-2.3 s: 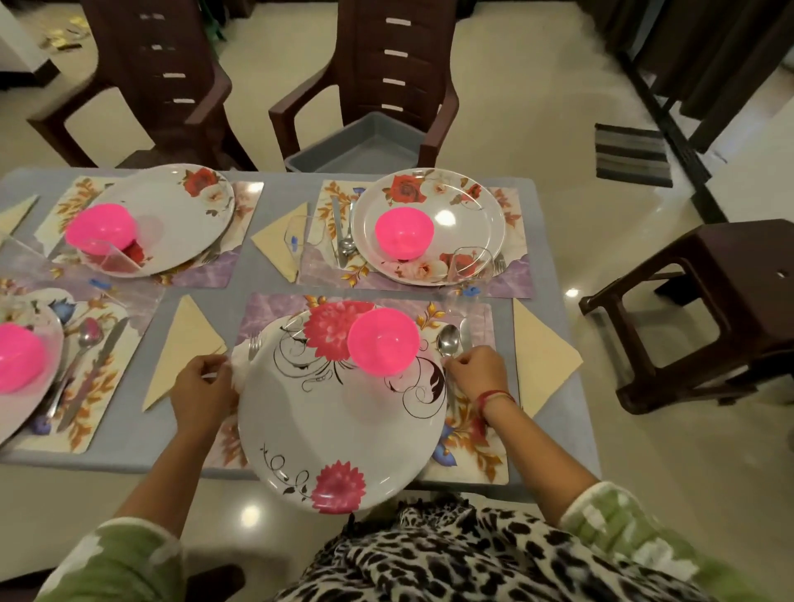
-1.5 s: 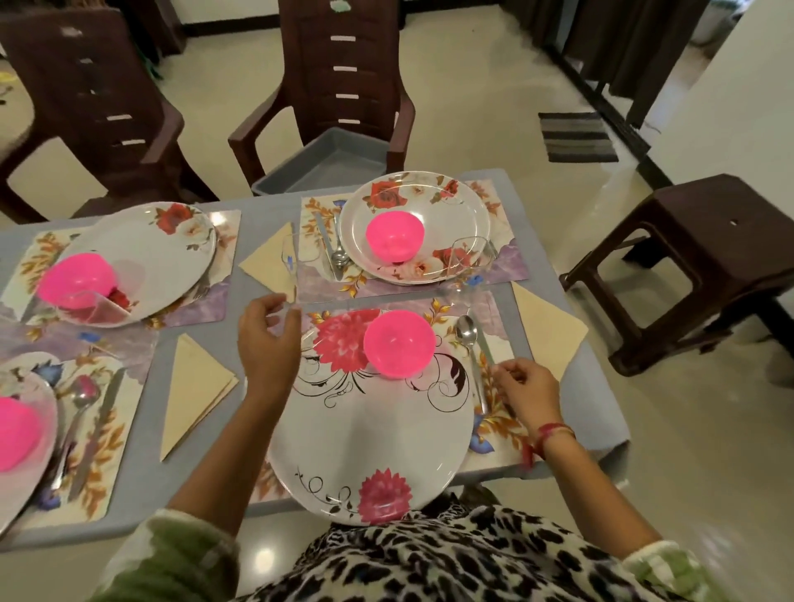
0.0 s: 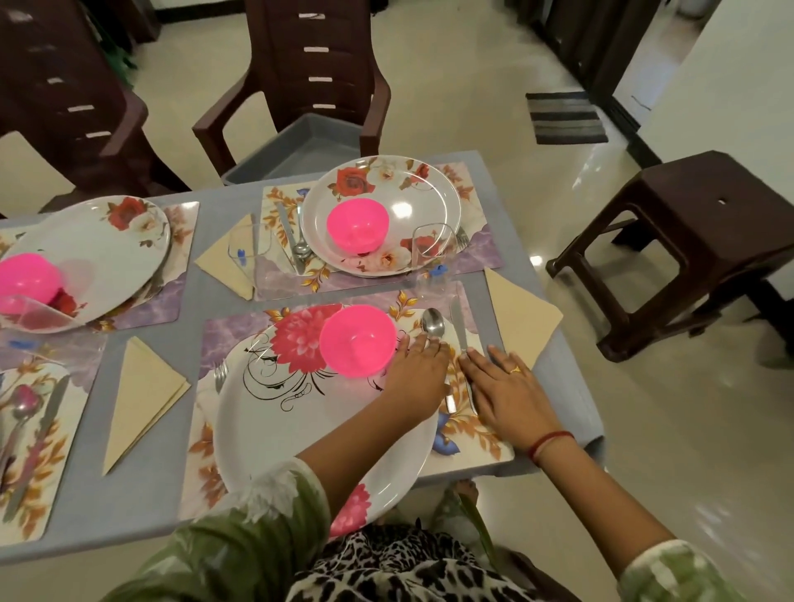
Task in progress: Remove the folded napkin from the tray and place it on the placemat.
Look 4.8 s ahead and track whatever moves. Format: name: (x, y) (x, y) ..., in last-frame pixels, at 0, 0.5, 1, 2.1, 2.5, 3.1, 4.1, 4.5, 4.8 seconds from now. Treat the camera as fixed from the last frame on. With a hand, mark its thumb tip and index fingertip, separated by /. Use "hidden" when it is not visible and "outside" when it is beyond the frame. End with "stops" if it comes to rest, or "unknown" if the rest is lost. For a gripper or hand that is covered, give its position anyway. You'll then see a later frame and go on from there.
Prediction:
white plate with pink flowers: (320, 416) (320, 416) (320, 416) (320, 416) (320, 416) (327, 395) (326, 389) stops
steel fork: (220, 385) (220, 385) (220, 385) (207, 411) (208, 395) stops
left hand: (451, 377)/(447, 331) (233, 420)/(236, 407) (176, 469)/(171, 456) (196, 464)/(201, 459) (277, 534)/(224, 440) (279, 503)/(230, 408) (263, 421)/(229, 384) (395, 372)/(360, 348) (497, 352)/(447, 335)
right hand: (470, 385)/(463, 350) (315, 454)/(296, 438) (227, 361)/(221, 356) (211, 347)/(203, 343) (308, 494)/(314, 444) (353, 494)/(348, 453) (411, 391)/(399, 362) (539, 341)/(528, 315) (610, 281)/(598, 256)

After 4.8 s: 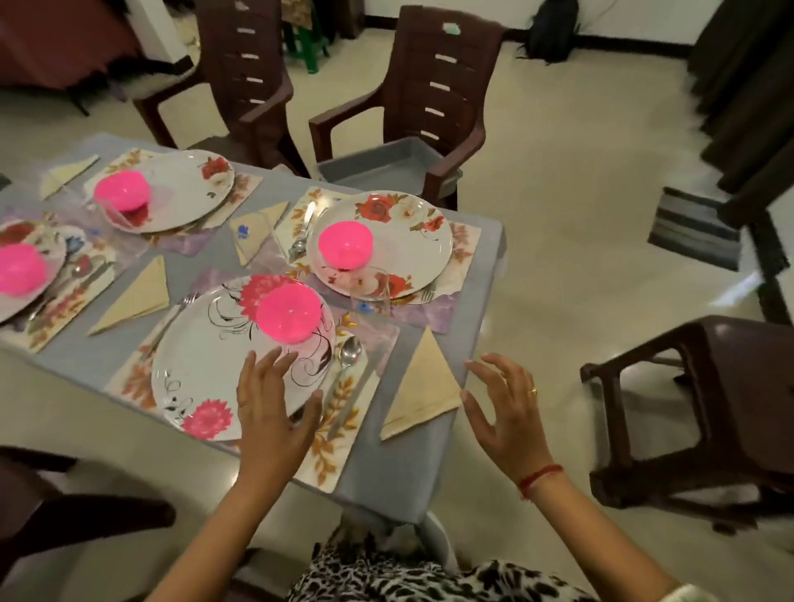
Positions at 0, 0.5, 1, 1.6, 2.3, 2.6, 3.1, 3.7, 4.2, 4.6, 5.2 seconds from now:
steel table knife: (304, 223) (304, 223) (304, 223) (304, 223) (304, 223) (304, 223) (304, 223) (301, 227) (300, 218) (300, 208) (303, 201)
left hand: (318, 389)/(295, 356) (379, 337)/(351, 314) (497, 259)/(469, 248) (473, 212)/(446, 219) (442, 199)/(429, 224) (460, 202)/(456, 232) (438, 224)/(439, 255) (439, 266)/(445, 281) (448, 262)/(447, 274) stops
right hand: (468, 388)/(471, 361) (496, 298)/(494, 273) (546, 210)/(531, 197) (494, 153)/(475, 153) (382, 134)/(368, 149) (341, 173)/(330, 178) (307, 199)/(297, 206) (301, 221)/(303, 221) (302, 213)/(306, 213) (301, 204)/(303, 206) (313, 216)/(318, 217)

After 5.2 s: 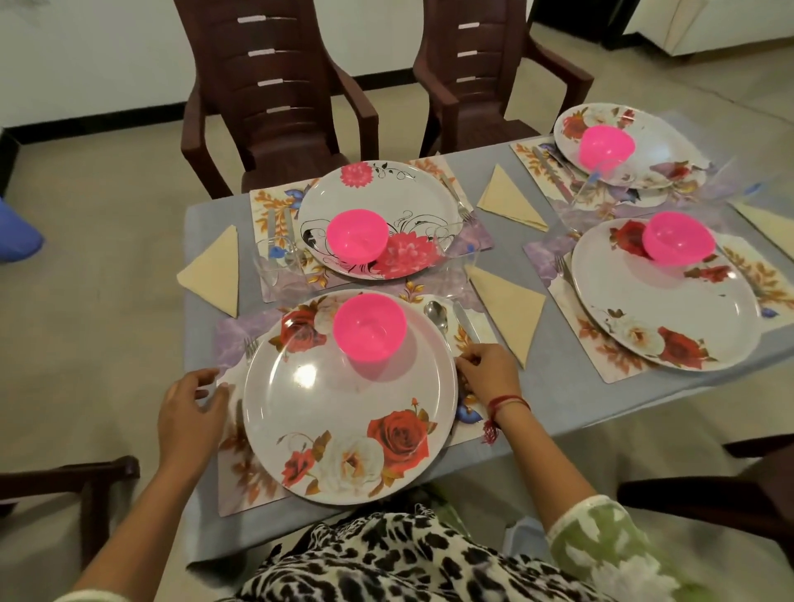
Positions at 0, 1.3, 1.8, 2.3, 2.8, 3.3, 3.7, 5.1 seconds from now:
white plate with red roses: (350, 396) (350, 396) (350, 396) (350, 396) (350, 396) (352, 390) (343, 411) (343, 411)
steel fork: (248, 357) (248, 357) (244, 364) (231, 387) (230, 399) stops
left hand: (221, 384)/(216, 372) (168, 407)/(161, 395) (191, 447)/(187, 437) (226, 428)/(229, 427) (212, 431)/(203, 415) (232, 425)/(220, 409) (220, 445)/(214, 416) (208, 456)/(209, 436)
right hand: (459, 357)/(458, 367) (265, 364)/(260, 365) (245, 339)/(240, 342) (229, 341)/(227, 342) (242, 411)/(244, 375) (358, 501)/(349, 454) (493, 357)/(504, 341) (521, 387)/(517, 381)

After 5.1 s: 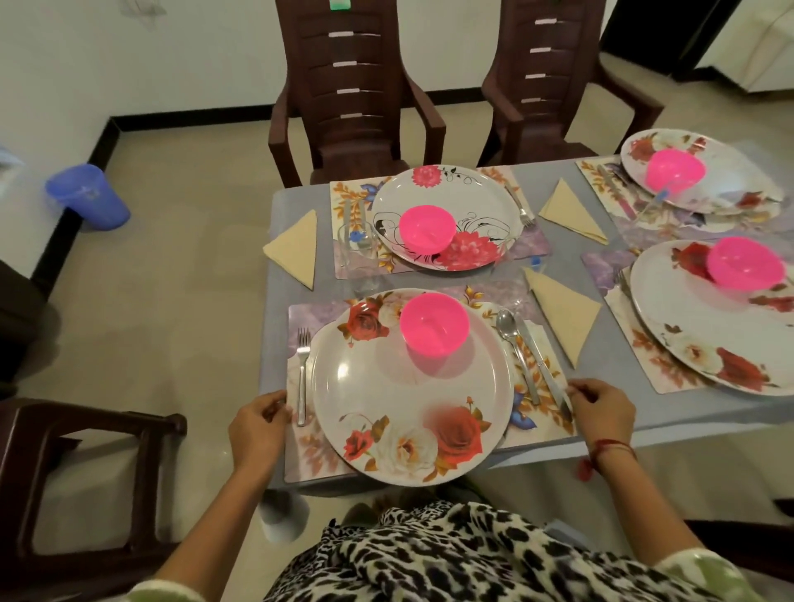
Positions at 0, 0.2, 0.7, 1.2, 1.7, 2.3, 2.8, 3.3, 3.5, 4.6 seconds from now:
white plate with red roses: (412, 386) (412, 386) (411, 385) (413, 379) (404, 369) stops
left hand: (284, 405)/(285, 389) (292, 403)/(292, 388) (300, 391)/(299, 373) (315, 383)/(311, 368) (302, 356)/(278, 331) (373, 338)/(348, 315) (368, 338)/(340, 317) (350, 346)/(320, 329) (344, 323)/(310, 299) (621, 282)/(612, 252)
right hand: (574, 386)/(569, 381) (540, 379)/(547, 368) (446, 467)/(447, 443) (458, 460)/(455, 437) (548, 348)/(554, 334) (560, 342)/(564, 353) (526, 296)/(531, 233) (513, 296)/(521, 240) (562, 267)/(593, 223) (728, 265)/(739, 244)

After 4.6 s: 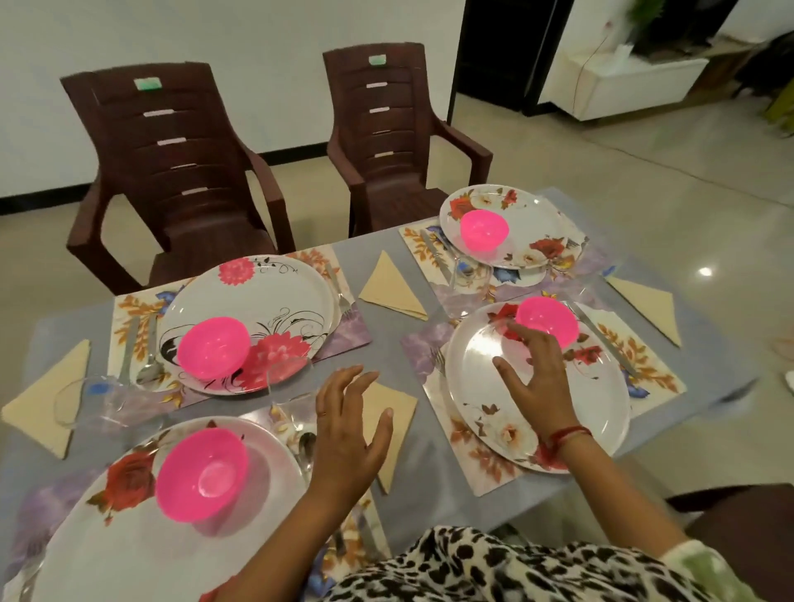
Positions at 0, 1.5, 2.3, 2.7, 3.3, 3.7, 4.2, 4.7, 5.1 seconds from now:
steel spoon: (598, 341) (598, 341) (598, 341) (591, 321) (593, 343) (603, 343) (600, 327) stops
steel table knife: (605, 340) (605, 340) (629, 339) (638, 341) stops
steel fork: (442, 369) (442, 369) hidden hidden hidden hidden hidden (451, 348) (434, 368)
left hand: (386, 407)/(375, 372) (577, 332)/(539, 324) (620, 372)/(594, 365) (638, 388)/(615, 381) (641, 388)/(623, 402) (636, 392)/(619, 401) (535, 426)/(518, 420) (463, 471)/(443, 461) (451, 487)/(435, 485)
right hand: (500, 358)/(509, 329) (650, 295)/(635, 290) (652, 357)/(607, 342) (611, 315)/(588, 307) (591, 308)/(584, 314) (596, 310)/(584, 310) (611, 332)/(597, 326) (457, 330)/(444, 334) (430, 349)/(425, 358)

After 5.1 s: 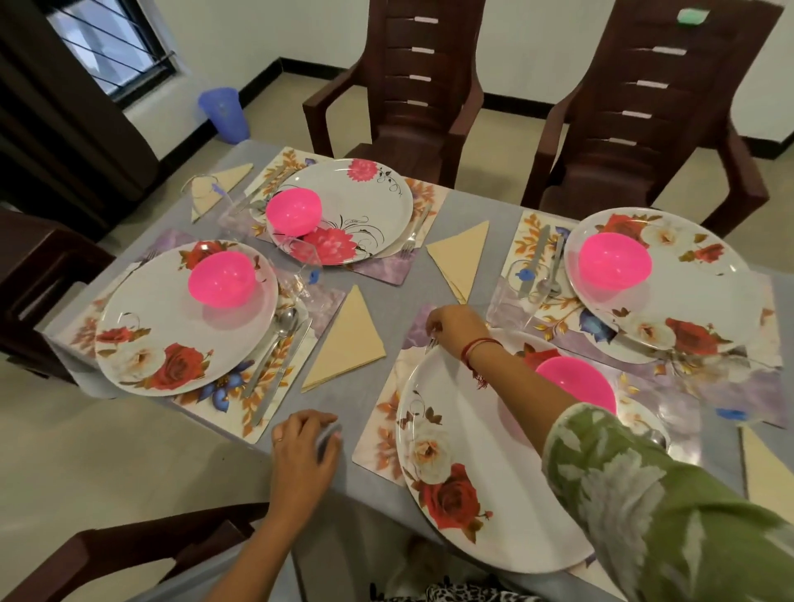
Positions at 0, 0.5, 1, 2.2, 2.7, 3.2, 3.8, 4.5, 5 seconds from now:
white plate with red roses: (509, 447) (509, 447) (509, 447) (514, 448) (522, 448) (529, 467) stops
steel fork: (429, 348) (396, 378) (395, 378) (395, 393) stops
floral placemat: (527, 441) (527, 441) (527, 441) (527, 441) (527, 441) (527, 441) (533, 444) (528, 445) (523, 457)
left hand: (339, 433)/(334, 422) (371, 422)/(369, 417) (379, 420)/(376, 416) (455, 515)/(431, 431) (456, 510)/(435, 428) (387, 438)/(370, 408) (368, 430)/(365, 403) (365, 430)/(366, 413) (356, 447)/(358, 428)
right hand: (438, 329)/(428, 333) (417, 329)/(412, 329) (413, 335)/(409, 330) (500, 562)/(485, 517) (507, 556)/(491, 512) (687, 552)/(691, 527) (709, 570)/(704, 553) (699, 581)/(702, 566) (700, 595)/(700, 579)

